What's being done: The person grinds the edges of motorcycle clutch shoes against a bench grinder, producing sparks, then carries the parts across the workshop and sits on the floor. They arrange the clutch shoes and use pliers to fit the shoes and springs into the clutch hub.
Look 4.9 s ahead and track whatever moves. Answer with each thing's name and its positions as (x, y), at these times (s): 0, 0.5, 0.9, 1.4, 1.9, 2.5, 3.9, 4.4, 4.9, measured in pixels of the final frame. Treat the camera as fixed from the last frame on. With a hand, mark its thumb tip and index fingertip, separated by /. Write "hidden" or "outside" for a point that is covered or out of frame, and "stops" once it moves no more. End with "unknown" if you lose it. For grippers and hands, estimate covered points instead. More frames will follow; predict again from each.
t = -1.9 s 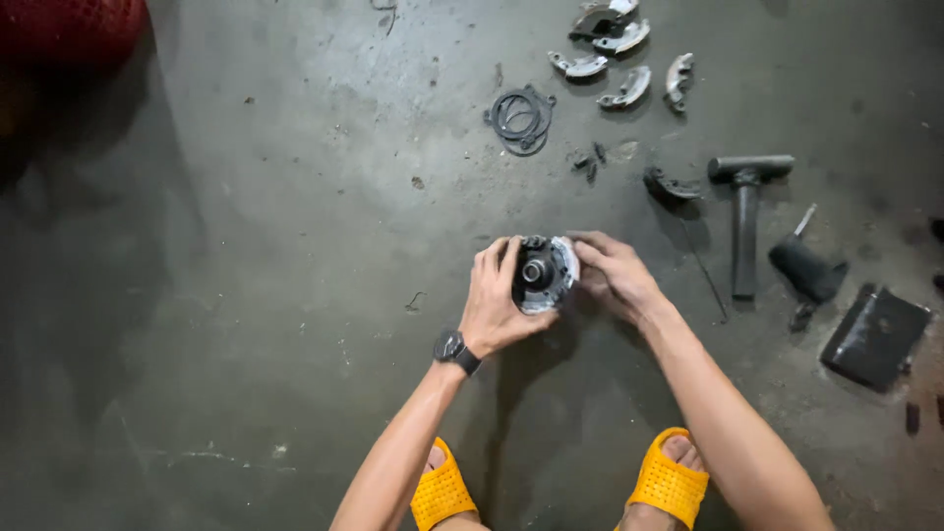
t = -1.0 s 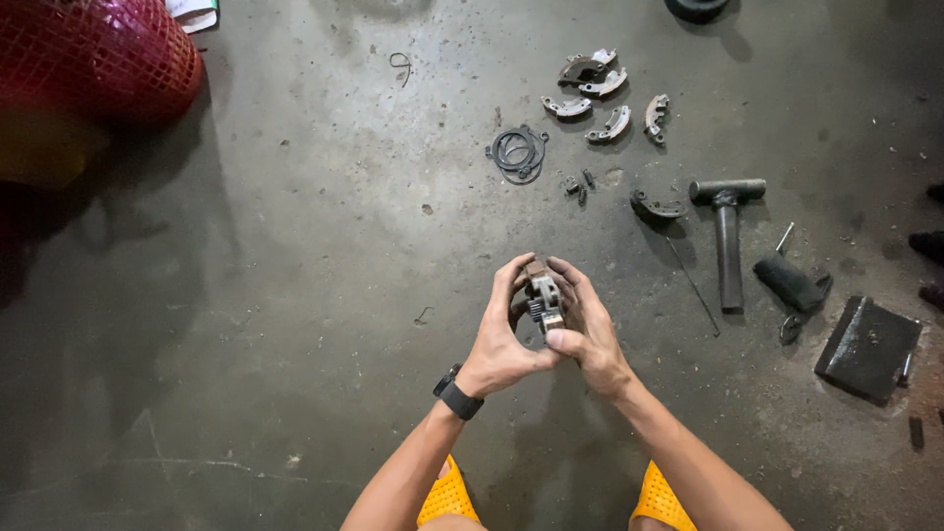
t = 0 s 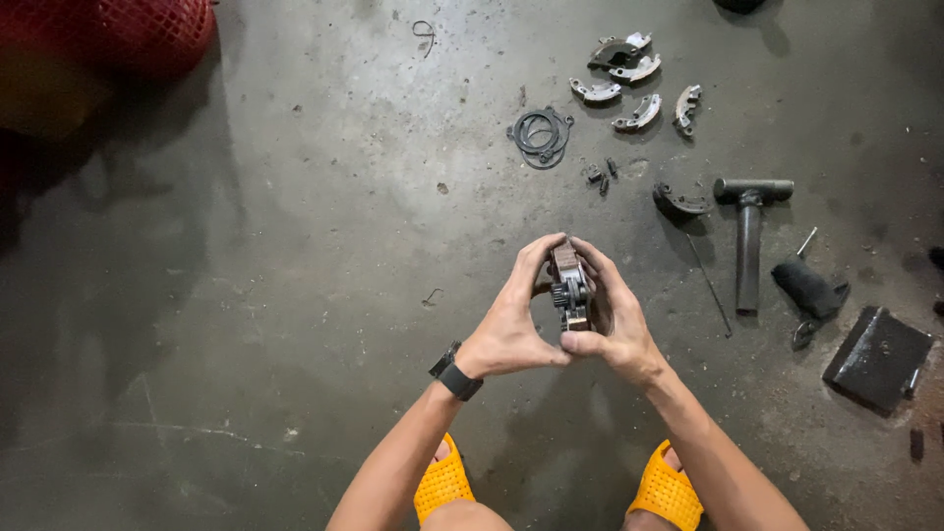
round clutch hub with shoes: (569, 288) (548, 287) (579, 275) (556, 277) (541, 251) (533, 254) stops
metal pliers: (808, 329) (808, 329) (808, 329) (808, 329) (808, 329) (808, 329) hidden (577, 288) (565, 302)
small black coil spring: (594, 177) (594, 177) (594, 177) (594, 177) (594, 177) (576, 247) (520, 258) (529, 263) (536, 264)
left hand: (575, 351)/(559, 233) (537, 282)/(552, 253) (558, 321)/(530, 234) (566, 325)/(547, 233) (540, 288)/(556, 227) (560, 245)/(568, 246) (505, 258)/(511, 244) (518, 265)/(524, 251) (524, 264)/(530, 250)
right hand: (566, 341)/(576, 241) (571, 345)/(596, 226) (574, 332)/(580, 230) (565, 316)/(569, 242) (615, 201)/(620, 195) (597, 261)/(594, 268) (939, 305)/(915, 315) (584, 302)/(573, 309) (558, 315)/(569, 326)

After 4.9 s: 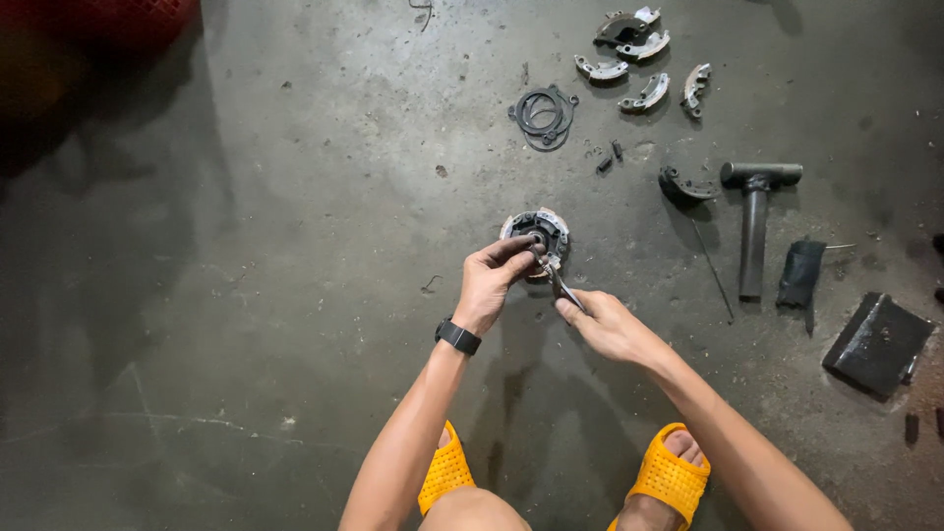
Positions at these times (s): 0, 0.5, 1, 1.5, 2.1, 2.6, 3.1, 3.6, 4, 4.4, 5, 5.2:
metal pliers: (565, 291) (609, 264) (560, 291) (561, 297) (563, 298) (563, 295) stops
left hand: (526, 253)/(532, 238) (514, 248)/(520, 235) (519, 252)/(525, 239) (527, 268)/(531, 254) (532, 273)/(538, 258) (536, 271)/(541, 255) (530, 271)/(540, 254) (530, 263)/(536, 249) (518, 252)/(516, 240) (510, 242)/(517, 229) (527, 262)/(529, 248) (529, 265)/(533, 250)
right hand: (560, 305)/(570, 315) (566, 301)/(574, 292) (557, 307)/(558, 322) (557, 306)/(564, 313) (560, 307)/(570, 316) (554, 306)/(567, 328) (552, 312)/(558, 326) (561, 306)/(559, 322) (561, 295)/(569, 312) stops

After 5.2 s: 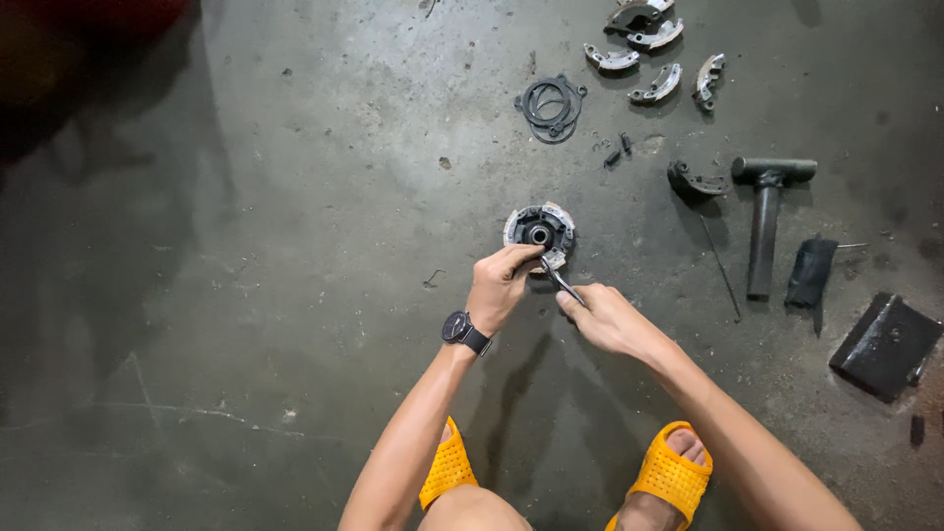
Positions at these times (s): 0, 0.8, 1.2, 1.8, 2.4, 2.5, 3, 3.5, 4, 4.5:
metal pliers: (565, 286) (566, 284) (567, 278) (638, 271) (636, 268) (635, 244) (613, 234) (575, 271) stops
small black coil spring: (612, 156) (612, 156) (612, 156) (612, 156) (598, 212) (603, 238) (564, 230) (557, 230) hidden hidden
left hand: (534, 262)/(538, 247) (538, 258)/(544, 245) (537, 252)/(544, 239) (542, 193)/(545, 178) (587, 223)/(591, 218) (587, 246)/(592, 236) (554, 239)/(556, 222) (540, 230)/(545, 218) (549, 253)/(557, 238) (551, 256)/(557, 241)
right hand: (561, 297)/(576, 310) (551, 307)/(558, 313) (558, 295)/(563, 302) (634, 280)/(613, 286) (626, 282)/(606, 283) (626, 260)/(606, 260) (607, 253)/(597, 266) (573, 287)/(583, 304) stops

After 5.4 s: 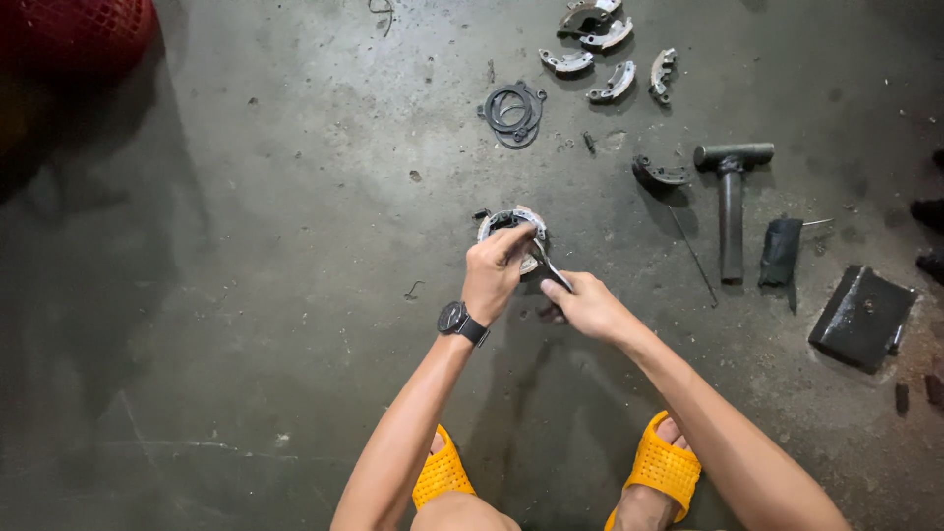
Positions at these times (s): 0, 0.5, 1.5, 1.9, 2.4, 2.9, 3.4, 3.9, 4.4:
metal pliers: (552, 270) (561, 276) (556, 276) (553, 276) (555, 276) (553, 272) (578, 199) (576, 168) (610, 198)
small black coil spring: hidden hidden hidden hidden hidden hidden (466, 202) (463, 213) (460, 224)
small black coil spring: (588, 142) (588, 142) (588, 142) (588, 142) (588, 142) (588, 142) (588, 142) (560, 175) (590, 201)
left hand: (524, 245)/(531, 226) (508, 237)/(505, 223) (524, 253)/(528, 239) (525, 257)/(530, 243) (526, 259)/(532, 247) (527, 252)/(533, 240) (475, 211)/(470, 202) (486, 212)/(486, 202) (525, 234)/(529, 220)
right hand: (547, 286)/(547, 298) (557, 287)/(561, 305) (552, 288)/(570, 306) (549, 289)/(565, 305) (548, 289)/(558, 305) (547, 286)/(557, 309) (574, 216)/(586, 224) (569, 185)/(577, 197) (581, 226)/(577, 224)

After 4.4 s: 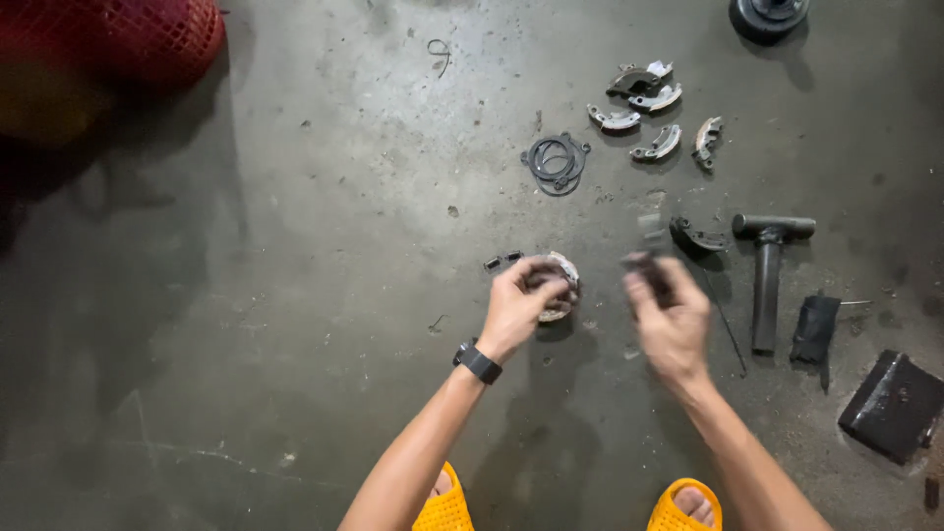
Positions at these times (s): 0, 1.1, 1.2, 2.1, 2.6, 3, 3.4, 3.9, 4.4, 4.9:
metal pliers: (652, 258) (578, 324) (577, 325) (579, 326) (577, 323) (587, 330) (581, 320) stops
small black coil spring: (634, 261) (557, 293) (558, 296) hidden hidden hidden (550, 277) (559, 288) hidden hidden
left hand: (560, 282)/(566, 268) (548, 294)/(554, 278) (550, 299)/(556, 284) (555, 303)/(562, 286) (553, 297)/(562, 283) (531, 280)/(534, 260) (541, 271)/(542, 259) (549, 291)/(553, 274) (553, 302)/(559, 287) (555, 298)/(562, 287)
right hand: (621, 283)/(615, 279) (578, 343)/(590, 352) (578, 343)/(590, 352) (571, 341)/(569, 352) (572, 338)/(569, 351) (583, 343)/(579, 361) (578, 335)/(577, 355) (575, 335)/(588, 354) (578, 338)/(590, 354) (564, 345)/(579, 359)

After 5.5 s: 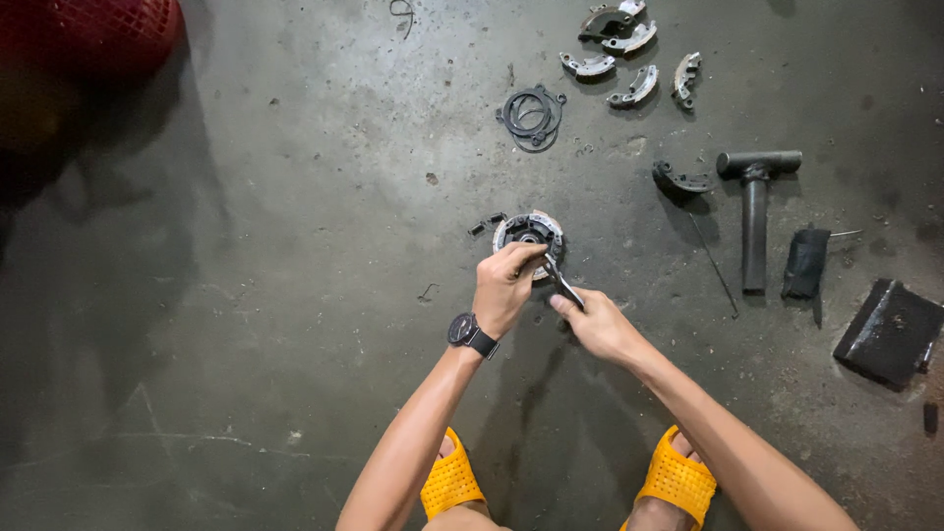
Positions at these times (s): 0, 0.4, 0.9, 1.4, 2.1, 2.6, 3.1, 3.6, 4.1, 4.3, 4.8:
round clutch hub with shoes: (528, 246) (528, 246) (528, 246) (530, 246) (548, 250) (549, 252) (546, 249) (549, 256) stops
metal pliers: (565, 285) (594, 259) (585, 258) (568, 224) (626, 252) (599, 263) (596, 245) (603, 242) (610, 307) (614, 301) (606, 295)
small black coil spring: (476, 229) (476, 229) (476, 229) (476, 229) (476, 229) (476, 229) (476, 229) (476, 229) (482, 231) (484, 232) (575, 282)
left hand: (538, 258)/(541, 246) (543, 276)/(548, 274) (554, 288)/(554, 283) (512, 286)/(510, 281) (558, 275)/(557, 267) (555, 280)/(558, 265) (552, 281)/(558, 267) (534, 302)/(516, 277) (498, 236)/(491, 217) (494, 241)/(488, 230) (567, 286)/(569, 276)
right hand: (555, 301)/(559, 311) (578, 288)/(571, 272) (574, 282)/(571, 277) (572, 238)/(573, 226) (617, 254)/(620, 240) (576, 249)/(578, 245) (566, 241)/(572, 237) (588, 238)/(588, 225) (591, 295)/(586, 288) (597, 288)/(590, 286) (586, 285)/(579, 279)

